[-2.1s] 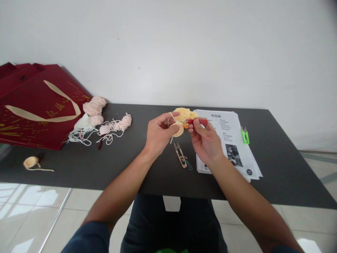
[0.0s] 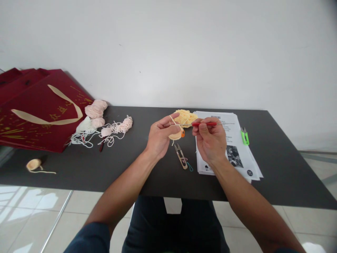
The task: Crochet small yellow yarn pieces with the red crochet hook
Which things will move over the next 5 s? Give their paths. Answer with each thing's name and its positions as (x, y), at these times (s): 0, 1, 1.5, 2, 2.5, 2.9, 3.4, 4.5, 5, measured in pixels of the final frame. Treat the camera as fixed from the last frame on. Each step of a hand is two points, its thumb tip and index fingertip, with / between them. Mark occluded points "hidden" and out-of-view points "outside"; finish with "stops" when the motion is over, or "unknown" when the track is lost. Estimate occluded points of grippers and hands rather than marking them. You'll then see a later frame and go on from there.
red crochet hook: (203, 124) (200, 125) (193, 124) (194, 125) (199, 126) (204, 128) (203, 133) (204, 129) (206, 131)
left hand: (182, 127)/(179, 114) (177, 129)/(179, 124) (182, 126)/(179, 121) (182, 127)/(179, 114) (180, 126)/(177, 114) (179, 126)/(176, 115) (175, 124)/(173, 115) (180, 125)/(177, 113) (176, 128)/(178, 118)
right hand: (201, 122)/(204, 123) (198, 122)/(200, 124) (193, 122)/(193, 123) (193, 123)/(193, 123) (196, 124)/(199, 124) (197, 126)/(202, 126) (194, 129)/(196, 128) (195, 127)/(198, 126) (196, 129)/(199, 129)

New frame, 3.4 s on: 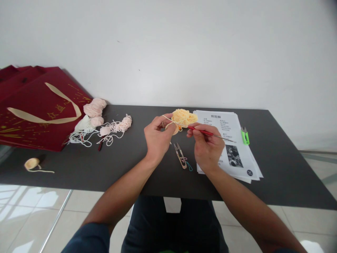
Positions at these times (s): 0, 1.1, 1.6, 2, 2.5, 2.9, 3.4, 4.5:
red crochet hook: (203, 132) (204, 128) (206, 130) (201, 131) (196, 133) (193, 135) (202, 131) (203, 123)
left hand: (175, 124)/(173, 114) (180, 124)/(177, 112) (176, 128)/(178, 117) (179, 123)/(173, 109) (178, 121)/(169, 108) (176, 122)/(175, 109) (178, 127)/(178, 114) (180, 128)/(179, 118)
right hand: (194, 128)/(196, 128) (196, 126)/(198, 126) (196, 128)/(199, 129) (192, 129)/(196, 126) (187, 132)/(188, 125) (185, 135)/(186, 131) (194, 130)/(196, 129) (200, 121)/(203, 122)

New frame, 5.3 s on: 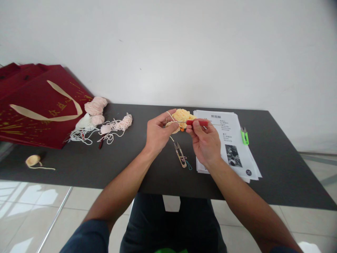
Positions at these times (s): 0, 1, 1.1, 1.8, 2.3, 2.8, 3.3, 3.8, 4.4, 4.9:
red crochet hook: (196, 123) (201, 122) (202, 122) (203, 126) (195, 123) (200, 119) (223, 109) (200, 112) (202, 119) (203, 119)
small yellow crochet piece with orange marker: (176, 127) (174, 129) (173, 128) (167, 133) (175, 128) (177, 125) (184, 122) (183, 118) (184, 123) (184, 124)
yellow yarn ball: (183, 117) (183, 117) (183, 117) (183, 117) (183, 117) (183, 118) (185, 139) (184, 129) stops
left hand: (181, 124)/(177, 110) (180, 123)/(178, 112) (179, 124)/(177, 112) (171, 129)/(178, 122) (181, 126)/(180, 119) (181, 124)/(184, 117) (196, 119)/(198, 103) (189, 114)/(187, 111) (188, 120)/(178, 103) (185, 122)/(180, 106)
right hand: (194, 120)/(194, 121) (198, 122)/(201, 121) (199, 123)/(202, 121) (200, 126)/(202, 124) (196, 121)/(196, 122) (200, 117)/(199, 118) (228, 104)/(221, 108) (198, 112)/(201, 112) (199, 117)/(200, 118) (199, 119)/(202, 119)

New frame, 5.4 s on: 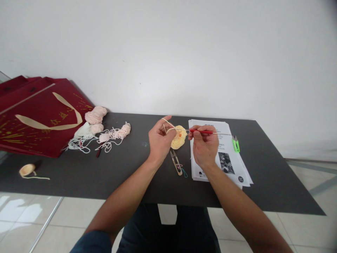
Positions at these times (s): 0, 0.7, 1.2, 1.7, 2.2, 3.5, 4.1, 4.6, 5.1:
red crochet hook: (201, 132) (198, 134) (192, 142) (196, 132) (200, 134) (194, 129) (196, 135) (195, 131) (192, 141)
left hand: (176, 130)/(171, 117) (176, 129)/(170, 118) (175, 126)/(166, 116) (179, 129)/(173, 116) (176, 131)/(171, 116) (178, 130)/(177, 122) (177, 127)/(167, 112) (178, 129)/(169, 111) (178, 127)/(171, 113)
right hand: (194, 131)/(200, 131) (192, 133)/(197, 132) (184, 140)/(185, 136) (189, 132)/(191, 130) (192, 133)/(196, 131) (192, 127)/(192, 128) (189, 133)/(192, 130) (190, 129)/(191, 128) (183, 139)/(186, 134)

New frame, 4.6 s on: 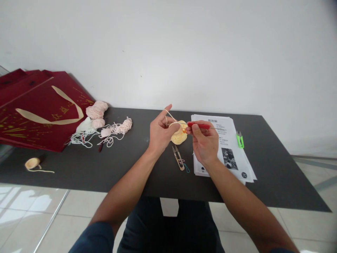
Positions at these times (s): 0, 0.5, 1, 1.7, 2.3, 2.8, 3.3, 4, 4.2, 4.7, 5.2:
red crochet hook: (199, 125) (196, 136) (200, 125) (206, 123) (204, 127) (200, 125) (195, 126) (198, 126) (202, 126) (207, 127) (206, 131)
small yellow crochet piece with orange marker: (178, 129) (178, 127) (179, 130) (177, 130) (171, 136) (170, 135) (178, 130) stops
left hand: (181, 124)/(171, 104) (180, 121)/(174, 106) (185, 127)/(177, 109) (182, 125)/(177, 109) (175, 132)/(181, 115) (178, 131)/(181, 118) (182, 126)/(173, 105) (182, 128)/(179, 112) (182, 127)/(178, 111) (179, 126)/(176, 112) (178, 124)/(175, 113)
right hand: (193, 124)/(195, 122) (186, 133)/(189, 128) (196, 124)/(198, 123) (201, 122)/(204, 123) (197, 127)/(201, 126) (197, 125)/(200, 124) (192, 125)/(193, 124) (194, 125)/(195, 124) (196, 126)/(201, 125) (199, 126)/(204, 126) (197, 128)/(202, 128)

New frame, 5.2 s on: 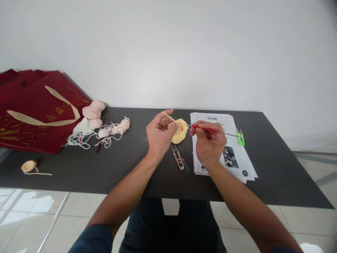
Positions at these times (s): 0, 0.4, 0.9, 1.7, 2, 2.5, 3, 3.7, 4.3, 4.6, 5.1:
red crochet hook: (205, 129) (200, 136) (196, 135) (202, 122) (207, 126) (208, 128) (209, 130) (205, 123) (200, 124) (200, 125) (197, 124)
left hand: (177, 123)/(173, 111) (175, 121)/(169, 112) (176, 119)/(168, 110) (181, 125)/(175, 110) (181, 127)/(174, 110) (178, 126)/(176, 110) (177, 128)/(181, 115) (180, 127)/(179, 114) (182, 124)/(178, 111) (183, 125)/(175, 106) (182, 125)/(177, 107)
right hand: (196, 126)/(201, 127) (191, 132)/(194, 131) (188, 132)/(190, 130) (196, 123)/(199, 122) (197, 125)/(201, 124) (198, 127)/(204, 126) (198, 130)/(205, 129) (200, 122)/(204, 122) (198, 121)/(198, 123) (196, 122)/(198, 122) (196, 119)/(196, 124)

